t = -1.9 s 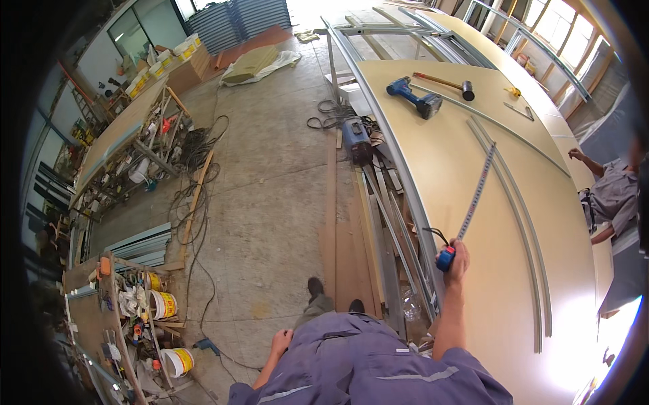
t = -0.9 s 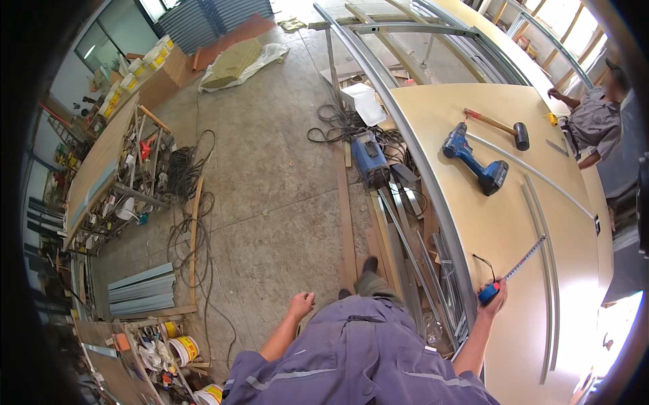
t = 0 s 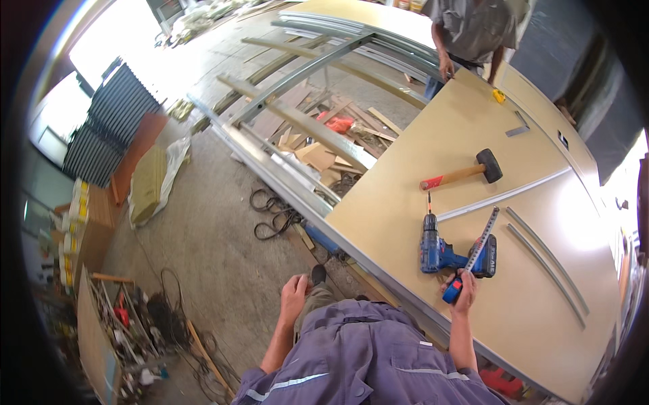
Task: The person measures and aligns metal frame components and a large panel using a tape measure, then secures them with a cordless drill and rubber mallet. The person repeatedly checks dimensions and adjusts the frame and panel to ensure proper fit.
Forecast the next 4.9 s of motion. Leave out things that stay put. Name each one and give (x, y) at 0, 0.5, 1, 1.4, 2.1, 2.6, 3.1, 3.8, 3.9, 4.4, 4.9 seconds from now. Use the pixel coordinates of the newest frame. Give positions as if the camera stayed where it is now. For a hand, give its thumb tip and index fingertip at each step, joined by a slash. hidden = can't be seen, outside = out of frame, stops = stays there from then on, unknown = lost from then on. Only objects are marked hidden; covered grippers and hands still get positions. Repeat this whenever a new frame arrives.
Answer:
blue tape measure: (452, 291) (457, 295) (458, 302) (458, 306) (458, 308) (449, 298) (446, 293) (453, 304) (457, 305) (474, 325) (497, 337)
left hand: (304, 279)/(309, 280) (348, 185)/(351, 187) (377, 183)/(381, 197) (375, 185)/(374, 194) (374, 184)/(369, 195) (364, 188)/(365, 195) (367, 180)/(370, 190) (379, 177)/(377, 184) (380, 176)/(377, 183) (313, 201)/(315, 202) (301, 187)/(299, 191)
right hand: (468, 272)/(460, 273) (476, 287)/(469, 283) (479, 295)/(472, 291) (479, 299)/(473, 293) (459, 297)/(470, 296) (469, 294)/(462, 291) (468, 290)/(461, 285) (458, 295)/(468, 292) (456, 296)/(470, 294) (474, 315)/(487, 311) (504, 323)/(500, 322)

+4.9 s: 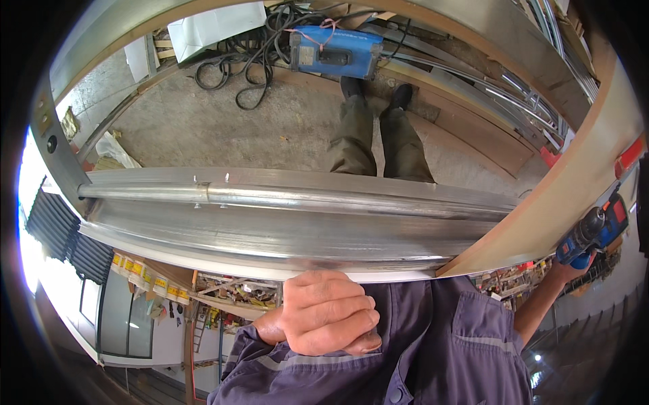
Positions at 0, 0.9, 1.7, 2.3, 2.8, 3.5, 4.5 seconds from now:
blue tape measure: (581, 259) (567, 241) (549, 247) (543, 253) (541, 251) (541, 256) (535, 257)
left hand: (382, 329)/(372, 310) (368, 280)/(362, 272) unknown
right hand: (590, 251)/(589, 236) (584, 237)/(581, 233) (567, 245)/(562, 236) (561, 247)/(559, 243) (557, 245)/(557, 239) (558, 252)/(557, 245) (552, 251)/(551, 245)

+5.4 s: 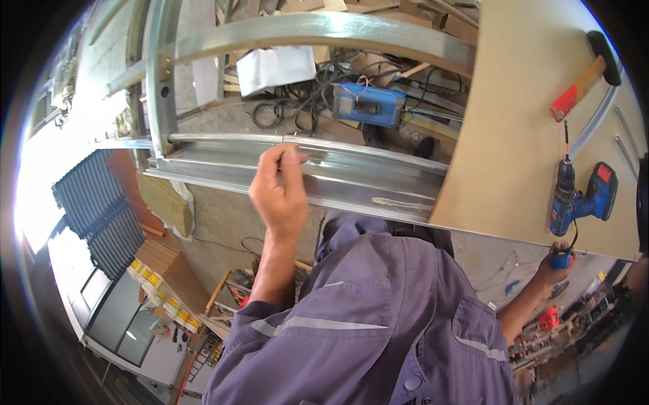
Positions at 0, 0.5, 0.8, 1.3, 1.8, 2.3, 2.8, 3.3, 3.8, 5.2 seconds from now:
blue tape measure: (561, 260) (568, 265) (570, 273) (569, 276) (574, 273) (575, 270) (571, 267) (560, 259) (552, 245) (553, 242)
left hand: (294, 150)/(297, 143) (278, 173)/(274, 158) (278, 177)/(282, 164) (278, 186)/(283, 175) (280, 197)/(287, 182) (289, 198)/(286, 185) (407, 249)/(413, 226) (361, 177)/(359, 175) (347, 155)/(346, 156) (359, 146)/(352, 146)
right hand: (573, 257)/(569, 250) (581, 259)/(575, 253) (582, 266)/(579, 257) (582, 267)/(580, 255) (585, 264)/(584, 253) (587, 260)/(584, 250) (582, 259)/(579, 256) (573, 253)/(570, 247) (568, 243)/(562, 236) (568, 237)/(564, 231)

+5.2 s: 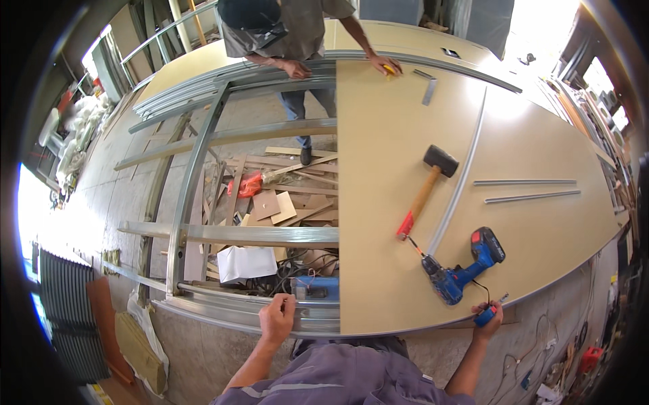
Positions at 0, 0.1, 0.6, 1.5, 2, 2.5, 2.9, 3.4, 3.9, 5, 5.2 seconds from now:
blue tape measure: (486, 315) (488, 314) (489, 313) (478, 312) (471, 323) (432, 404) (437, 395) (489, 385) (545, 341) (570, 260) (572, 260)
rubber mallet with wooden handle: (425, 191) (425, 191) (425, 191) (425, 191) (425, 191) (425, 191) (425, 191) (425, 191) (425, 191) (336, 189) (329, 191)
left hand: (292, 299)/(289, 300) (294, 301)/(291, 302) (298, 303)/(294, 302) (287, 296)/(288, 298) (411, 324)/(413, 318) (474, 308)/(476, 301) (524, 287)/(530, 279) (565, 267)/(570, 263) (571, 267)/(574, 257) (390, 170)/(371, 170) (367, 155)/(335, 156)
right hand: (497, 301)/(491, 300) (500, 302)/(493, 302) (504, 301)/(496, 301) (494, 304)/(487, 301) (489, 314)/(481, 313) (443, 398)/(437, 398) (449, 394)/(444, 393) (497, 383)/(494, 382) (552, 334)/(549, 335) (580, 252)/(576, 254) (580, 250)/(576, 254)

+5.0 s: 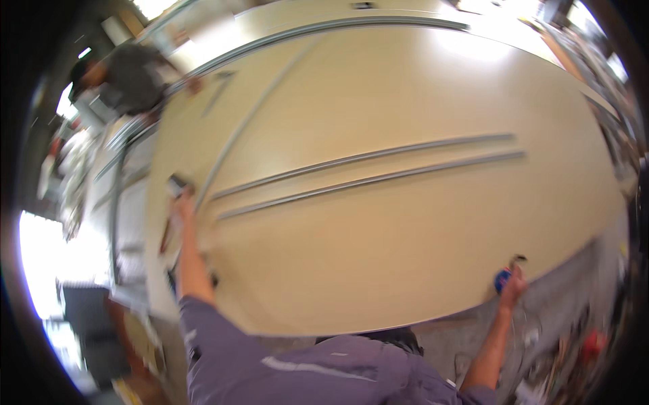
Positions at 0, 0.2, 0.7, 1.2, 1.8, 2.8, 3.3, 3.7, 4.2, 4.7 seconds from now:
blue tape measure: (503, 280) (503, 284) (500, 266) (506, 252) stops
rubber mallet with wooden handle: (173, 210) (186, 207) (202, 173) (467, 258) (597, 317) (621, 271) (626, 257) (623, 256) (623, 254) (614, 259)
left hand: (210, 185)/(201, 188) (198, 177)/(183, 183) (197, 163)/(189, 162) (448, 259)/(452, 234) (605, 294)/(600, 296) (585, 254)/(592, 240) stops
right hand: (524, 272)/(519, 272) (520, 270)/(515, 273) (516, 249)/(512, 254) (498, 296)/(515, 267) (575, 312)/(590, 299) (613, 277)/(610, 276) (619, 258)/(618, 259) (616, 256)/(614, 257) (617, 250)/(615, 252) (606, 261)/(604, 261)

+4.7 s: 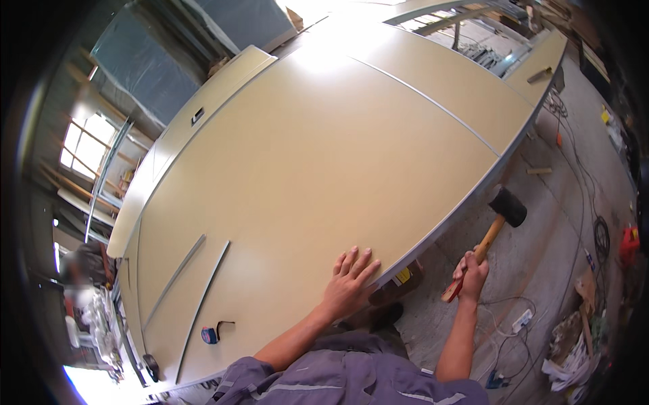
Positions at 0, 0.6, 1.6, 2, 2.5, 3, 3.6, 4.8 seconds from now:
blue tape measure: (210, 335) (210, 335) (220, 330) (230, 340) (258, 381) outside outside (165, 366)
rubber mallet with wooden handle: (488, 239) (377, 272) (270, 245) stops
left hand: (374, 286)/(376, 263) (333, 310)/(335, 301) (227, 333)/(214, 324) (230, 342)/(224, 332) (244, 378)/(255, 373) outside/(241, 399) outside outside
right hand: (470, 251)/(473, 248) (374, 283)/(376, 285) (300, 307)/(300, 303) (302, 296)/(302, 296) (299, 295)/(299, 294) (266, 353)/(266, 350) outside (166, 372)/(160, 362)

